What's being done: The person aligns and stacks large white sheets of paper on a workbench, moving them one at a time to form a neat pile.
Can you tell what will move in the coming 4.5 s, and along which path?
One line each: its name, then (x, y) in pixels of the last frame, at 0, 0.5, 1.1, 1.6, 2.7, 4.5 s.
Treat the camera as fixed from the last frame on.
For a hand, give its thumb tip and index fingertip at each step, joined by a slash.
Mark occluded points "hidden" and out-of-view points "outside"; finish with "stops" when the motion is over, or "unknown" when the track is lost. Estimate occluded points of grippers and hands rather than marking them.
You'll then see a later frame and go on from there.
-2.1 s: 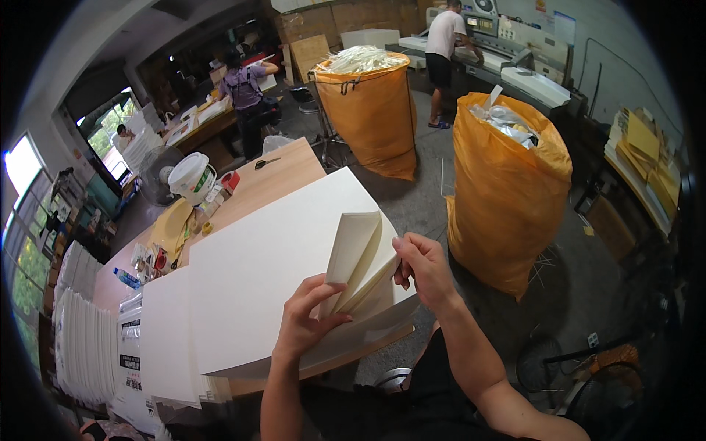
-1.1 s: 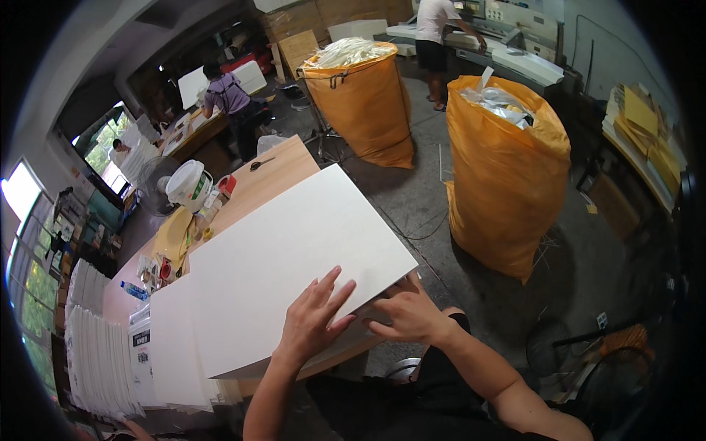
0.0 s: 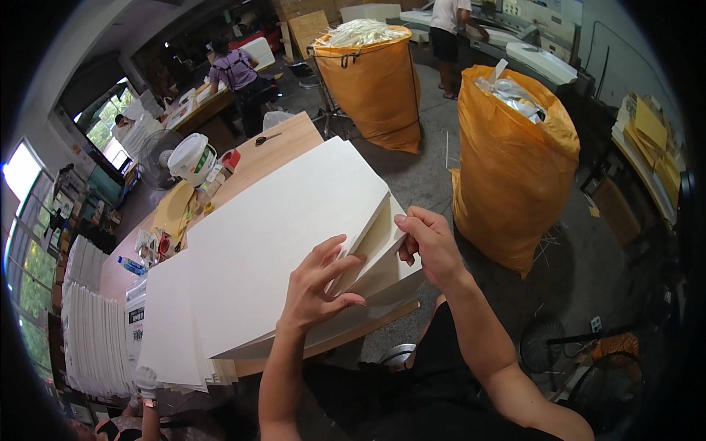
first batch of large white paper sheets: (281, 237) (284, 236) (287, 235) (289, 234) (308, 236) (295, 229)
left hand: (366, 291)/(360, 260) (355, 283)/(362, 259) (360, 290)/(362, 262) (354, 286)/(363, 262) (357, 297)/(379, 272) (353, 284)/(374, 257)
right hand: (398, 216)/(410, 237) (398, 216)/(404, 242) (399, 217)/(408, 240) (399, 219)/(405, 239) (384, 301)/(378, 276) (412, 228)/(418, 250)

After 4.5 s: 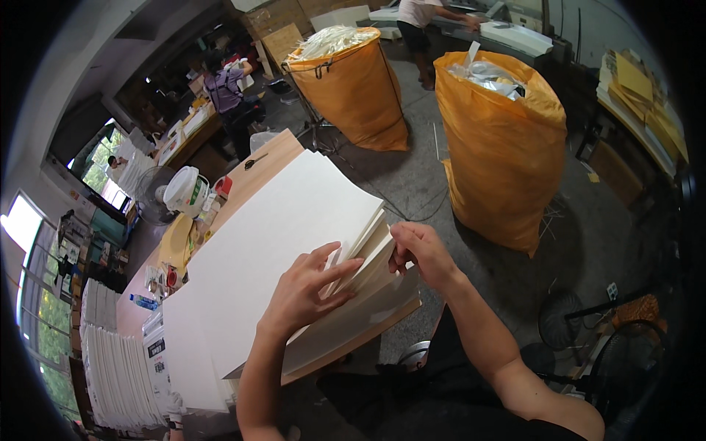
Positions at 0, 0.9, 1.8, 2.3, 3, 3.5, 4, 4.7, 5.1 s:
left hand: (344, 293)/(358, 263) (341, 281)/(354, 259) (340, 281)/(357, 262) (350, 297)/(356, 265) (358, 283)/(346, 239) (348, 271)/(373, 249) (365, 296)/(362, 259) (361, 299)/(367, 258) (347, 277)/(366, 252)
right hand: (391, 230)/(401, 250) (380, 239)/(391, 255) (381, 235)/(390, 256) (401, 242)/(410, 253) (394, 280)/(394, 270) (388, 234)/(401, 253) (388, 230)/(397, 250) (400, 231)/(405, 255) (395, 241)/(404, 257)

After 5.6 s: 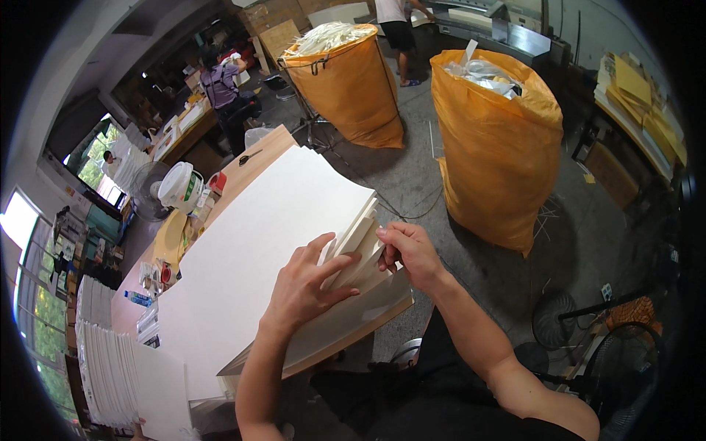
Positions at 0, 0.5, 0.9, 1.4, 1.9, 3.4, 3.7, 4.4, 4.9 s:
first batch of large white paper sheets: (272, 245) (273, 245) (272, 246) (272, 247) (270, 247) (292, 275) (257, 285) (173, 343) (171, 344)
left hand: (352, 293)/(353, 260) (336, 273)/(355, 254) (349, 293)/(354, 257) (351, 285)/(358, 258) (348, 291)/(354, 257) (267, 366)/(281, 353) (259, 386)/(253, 366) (201, 399)/(202, 392) (206, 400)/(206, 392)
right hand: (380, 229)/(389, 250) (374, 235)/(381, 251) (379, 230)/(384, 250) (379, 230)/(384, 250) (372, 280)/(375, 267) (391, 302)/(382, 272) (356, 268)/(344, 237) (185, 330)/(189, 324) (153, 335)/(157, 319)

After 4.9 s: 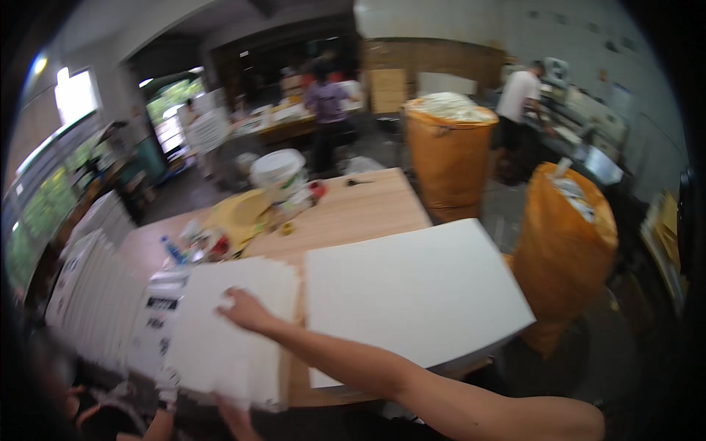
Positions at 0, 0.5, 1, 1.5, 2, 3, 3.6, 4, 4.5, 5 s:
first batch of large white paper sheets: (229, 329) (253, 333) stops
left hand: (220, 395)/(218, 385) (381, 352)/(377, 331) (464, 332)/(475, 322) (481, 348)/(481, 319) (479, 332)/(476, 310) (476, 345)/(486, 316) (479, 339)/(490, 319) (474, 345)/(485, 319) (477, 333)/(483, 306) (482, 319)/(506, 297)
right hand: (217, 310)/(226, 295) (515, 311)/(514, 303) (517, 311)/(525, 320) (522, 289)/(524, 304) (520, 290)/(518, 307) (523, 286)/(523, 303) (521, 287)/(521, 304) (495, 344)/(494, 327) (497, 338)/(498, 326) (518, 296)/(520, 308)

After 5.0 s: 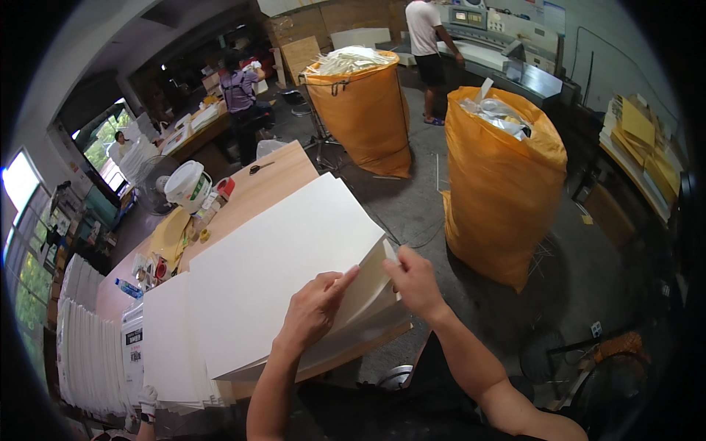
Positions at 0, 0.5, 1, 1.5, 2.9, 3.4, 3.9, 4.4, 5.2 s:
left hand: (341, 294)/(358, 267) (345, 303)/(351, 285) (353, 317)/(353, 285) (347, 308)/(351, 289) (351, 314)/(355, 286) (353, 317)/(365, 283) (352, 300)/(354, 263) (360, 308)/(365, 287) (347, 301)/(368, 279)
right hand: (383, 260)/(396, 272) (382, 253)/(391, 269) (382, 253)/(391, 271) (382, 251)/(391, 269) (389, 255)/(395, 270) (370, 325)/(364, 304) (399, 281)/(413, 284) (390, 255)/(397, 273) (387, 263)/(395, 280)

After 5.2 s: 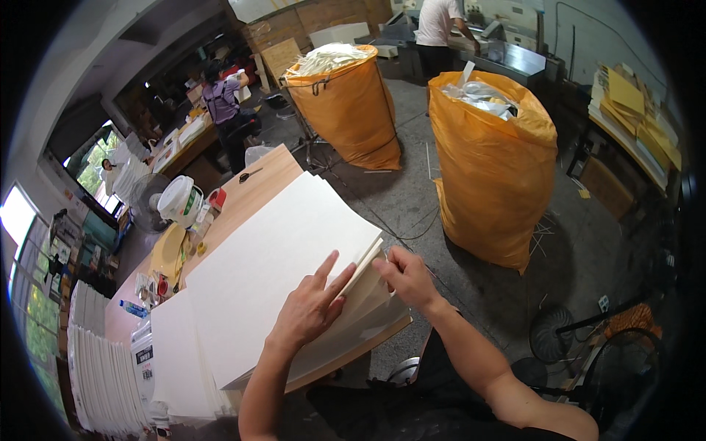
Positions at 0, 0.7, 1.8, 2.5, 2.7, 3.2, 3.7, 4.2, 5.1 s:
left hand: (341, 300)/(359, 276) (349, 306)/(355, 282) (355, 308)/(361, 273) (350, 302)/(355, 272) (353, 311)/(357, 281) (362, 314)/(358, 282) (341, 295)/(363, 275) (343, 299)/(355, 282) (352, 313)/(357, 286)
right hand: (377, 259)/(388, 275) (380, 255)/(389, 272) (376, 315)/(365, 294) (377, 308)/(372, 294) (378, 310)/(374, 298) (408, 288)/(411, 287) (378, 269)/(391, 278) (375, 259)/(381, 281) (385, 255)/(390, 279)

